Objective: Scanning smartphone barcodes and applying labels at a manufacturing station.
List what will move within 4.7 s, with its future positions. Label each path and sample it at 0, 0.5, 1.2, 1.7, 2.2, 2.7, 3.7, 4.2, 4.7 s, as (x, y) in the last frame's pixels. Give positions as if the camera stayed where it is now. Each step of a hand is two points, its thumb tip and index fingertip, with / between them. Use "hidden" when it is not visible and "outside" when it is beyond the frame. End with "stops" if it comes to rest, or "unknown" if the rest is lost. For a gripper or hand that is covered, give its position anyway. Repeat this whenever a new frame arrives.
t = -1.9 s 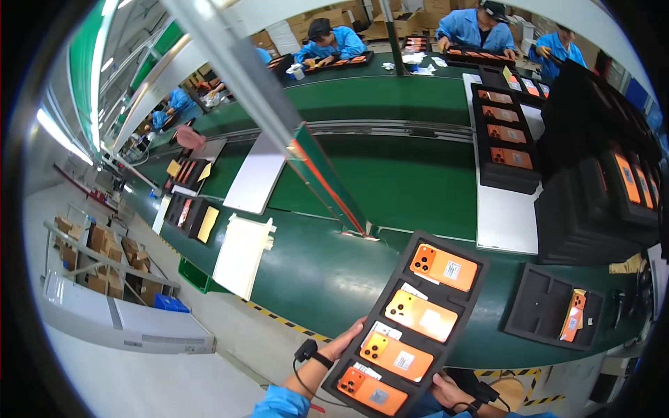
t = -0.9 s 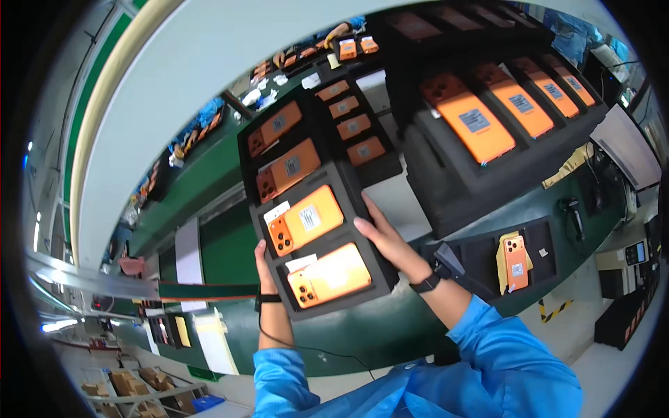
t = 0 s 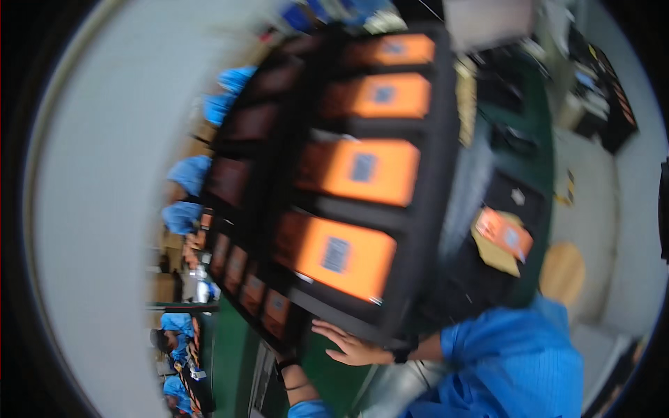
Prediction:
black foam tray with yellow paper: (493, 246) (493, 246) (484, 264) (476, 305) (489, 348) (545, 337) (590, 248) (607, 248) (616, 267)
orange smartphone with label: (504, 234) (501, 232) (507, 231) (482, 279) (502, 331) (565, 335) (596, 265) (609, 266) (610, 284)
left hand: (270, 326)/(275, 317) (453, 367)/(455, 360) (458, 326)/(439, 328) (436, 366)/(425, 357) (430, 404)/(428, 390) (445, 383)/(457, 367) (573, 273)/(576, 269) (595, 249)/(595, 255) (604, 255)/(606, 262)
right hand: (333, 347)/(323, 326) (505, 255)/(508, 239) (517, 226)/(502, 234) (485, 291)/(496, 270) (551, 317)/(561, 298) (608, 330)/(602, 316) (610, 310)/(602, 305) (599, 324)/(594, 322) (588, 335)/(580, 337)

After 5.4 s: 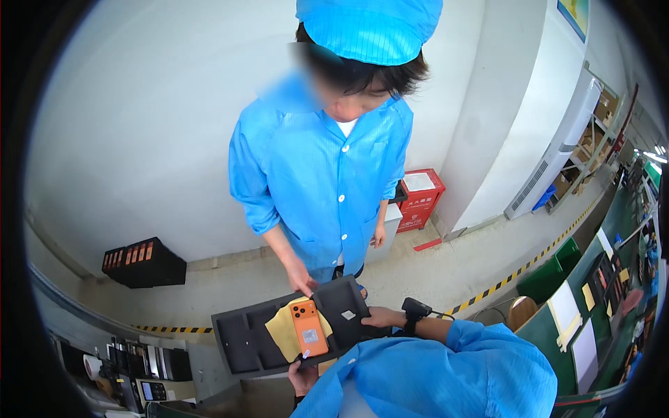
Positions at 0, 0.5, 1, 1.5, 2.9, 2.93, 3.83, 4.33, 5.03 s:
black foam tray with yellow paper: (294, 328) (293, 319) (281, 351) (277, 357) (274, 311) (275, 305) (277, 236) (285, 234) (304, 216)
orange smartphone with label: (308, 328) (308, 320) (292, 349) (284, 355) (276, 308) (275, 303) (280, 235) (286, 233) (305, 216)
left hand: (299, 362)/(298, 347) (294, 353)/(296, 340) (280, 377)/(286, 367) (281, 388)/(284, 379) (280, 337)/(281, 333) (279, 330)/(280, 326) (272, 258)/(273, 252) (282, 251)/(282, 248) (302, 223)/(301, 225)
right hand: (361, 322)/(359, 317) (362, 319)/(358, 315) (340, 325)/(344, 321) (321, 306)/(321, 305) (369, 244)/(370, 249) (373, 243)/(374, 249) (390, 232)/(391, 236) (397, 202)/(400, 200) (387, 187)/(390, 188)

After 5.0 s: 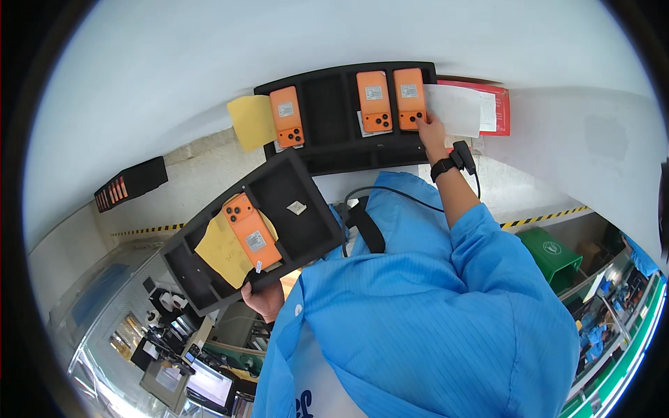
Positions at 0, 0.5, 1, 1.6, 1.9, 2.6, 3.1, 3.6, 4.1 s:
orange smartphone with label: (410, 98) (396, 99) (395, 98) (397, 97) (399, 98) (409, 99) stops
right hand: (415, 119)/(422, 115) (397, 136)/(402, 111) (394, 138)/(403, 110) (388, 126)/(406, 108) (400, 126)/(409, 111) (419, 125)/(423, 114) (418, 138)/(423, 127) (448, 126)/(451, 130) (456, 122)/(456, 129)

